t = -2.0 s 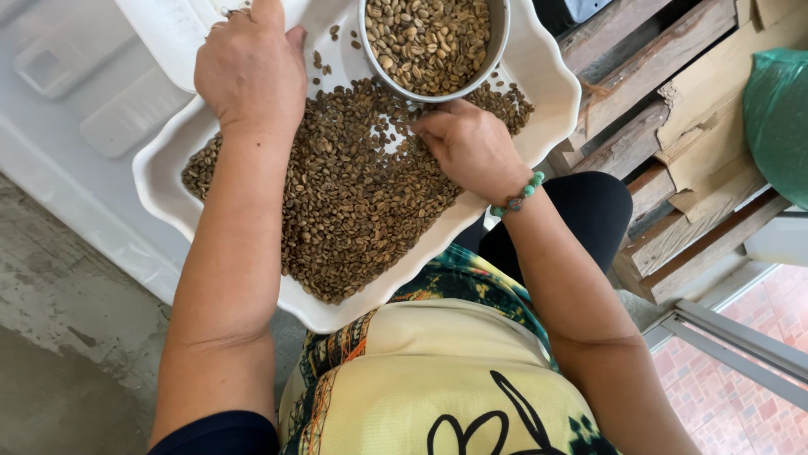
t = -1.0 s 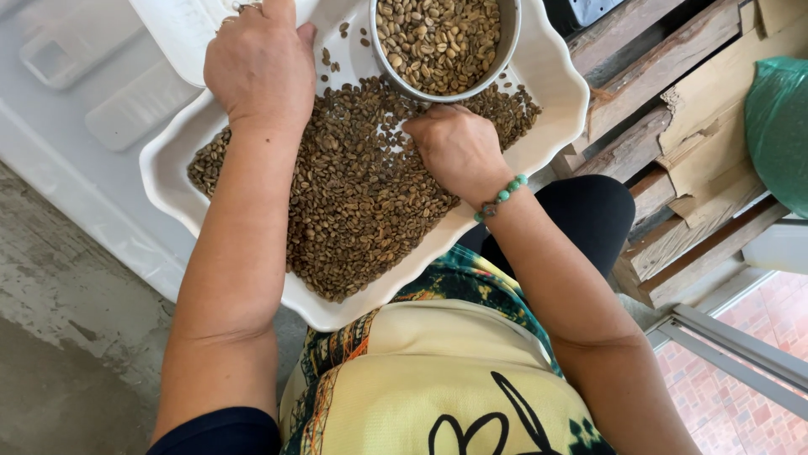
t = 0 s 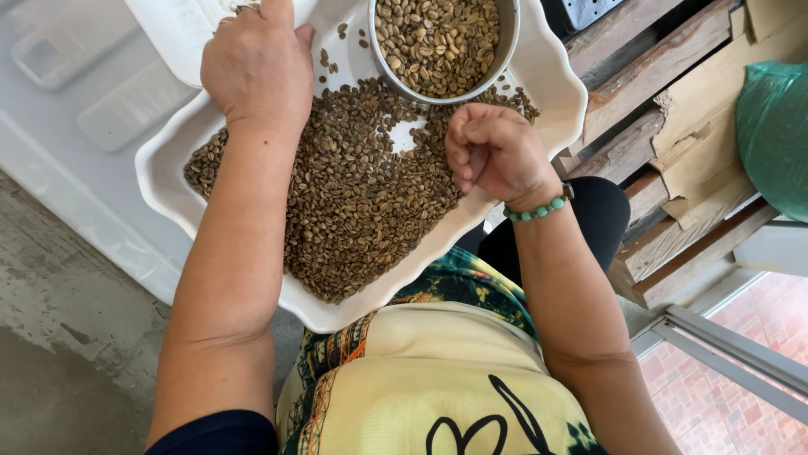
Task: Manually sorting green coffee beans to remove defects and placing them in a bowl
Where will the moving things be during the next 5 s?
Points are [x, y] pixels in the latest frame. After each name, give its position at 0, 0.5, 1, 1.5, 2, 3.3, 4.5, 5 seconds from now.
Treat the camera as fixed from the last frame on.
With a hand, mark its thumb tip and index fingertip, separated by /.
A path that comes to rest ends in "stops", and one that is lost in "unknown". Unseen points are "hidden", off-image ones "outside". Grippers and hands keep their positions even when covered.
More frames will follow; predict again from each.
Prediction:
left hand: [308, 39]/[272, 0] [308, 39]/[268, 6] [310, 37]/[266, 8] [309, 33]/[278, 26] [305, 29]/[283, 31] [306, 31]/[276, 33] [352, 34]/[325, 25] [354, 40]/[318, 41]
right hand: [465, 141]/[466, 146] [425, 136]/[420, 135] [425, 141]/[423, 139] [462, 136]/[463, 153] [387, 143]/[377, 150] [480, 137]/[472, 137] [577, 172]/[586, 178] [547, 162]/[539, 165]

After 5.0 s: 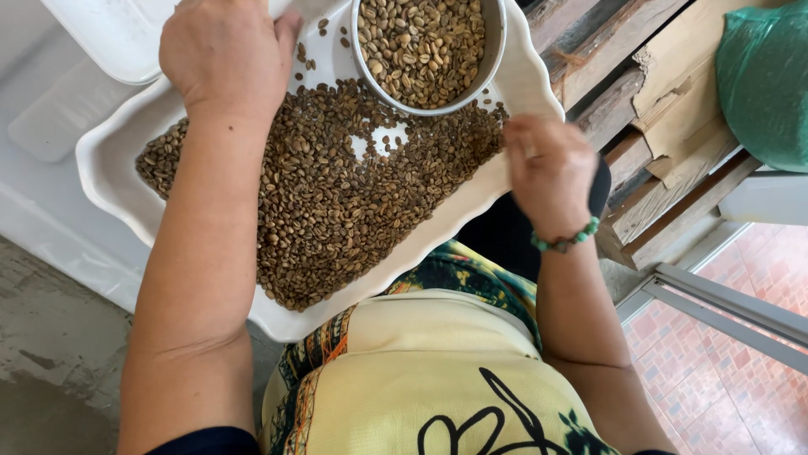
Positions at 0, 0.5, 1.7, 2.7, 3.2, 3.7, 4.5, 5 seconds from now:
right hand: [517, 127]/[509, 131] [459, 148]/[446, 146] [453, 139]/[439, 137] [424, 134]/[420, 133] [429, 130]/[426, 147] [418, 134]/[433, 145] [432, 140]/[430, 151] [418, 257]/[438, 287]

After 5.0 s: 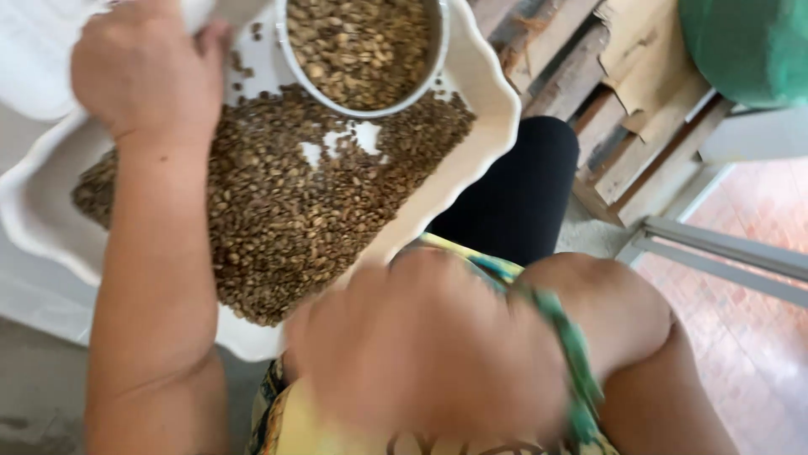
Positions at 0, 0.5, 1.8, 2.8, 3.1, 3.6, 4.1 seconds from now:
white scalloped plastic tray: [271, 136] [269, 150] [284, 159] [279, 165] stops
pile of unsorted coffee beans: [271, 196] [271, 196] [271, 196] [263, 228] [273, 224] [266, 226] [276, 221]
left hand: [219, 19]/[161, 42] [224, 35]/[170, 53] [227, 30]/[178, 49] [227, 30]/[176, 37] [227, 27]/[174, 49] [228, 29]/[175, 48] [225, 28]/[186, 56]

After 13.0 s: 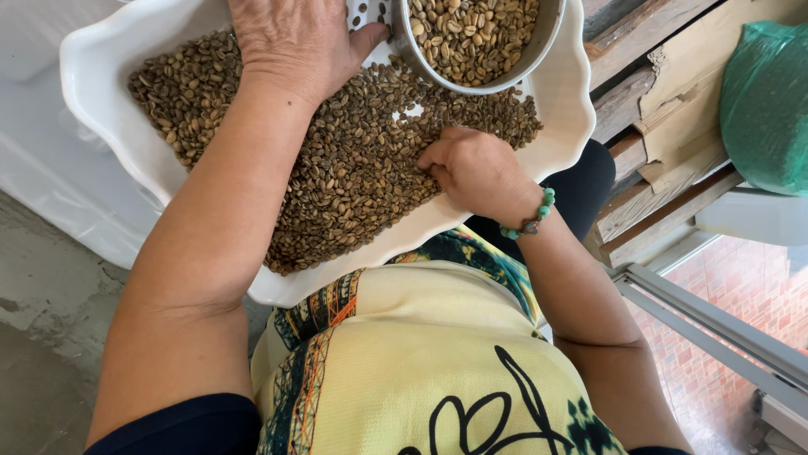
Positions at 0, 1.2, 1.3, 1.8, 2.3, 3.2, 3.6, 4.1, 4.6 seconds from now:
right hand: [439, 164]/[420, 165] [419, 163]/[425, 173] [415, 163]/[424, 166] [503, 144]/[495, 160] [578, 63]/[570, 76] [436, 164]/[434, 106] [483, 149]/[449, 139] [493, 133]/[467, 116] [484, 155]/[480, 137]

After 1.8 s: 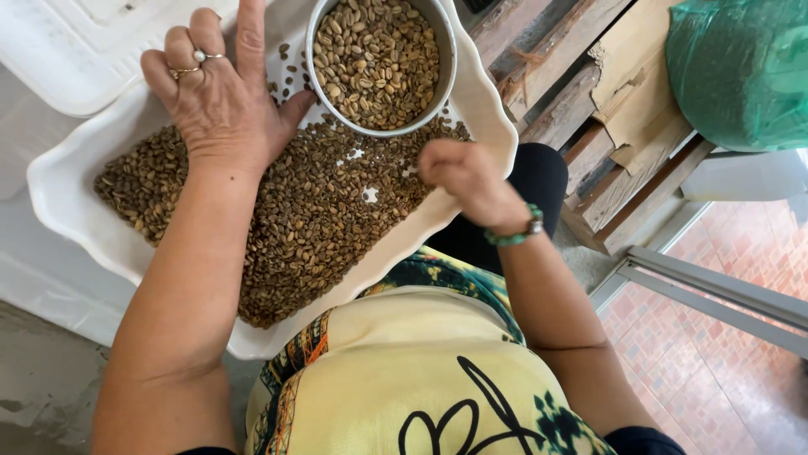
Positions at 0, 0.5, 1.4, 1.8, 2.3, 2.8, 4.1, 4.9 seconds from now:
left hand: [312, 96]/outside [312, 97]/outside [313, 91]/outside [311, 88]/outside [309, 94]/[249, 2] stops
right hand: [435, 172]/[430, 188] [467, 97]/[459, 110] [384, 200]/[372, 149] [418, 180]/[385, 177] [429, 162]/[403, 152] [428, 182]/[421, 167] [386, 163]/[399, 169] [401, 164]/[396, 161]

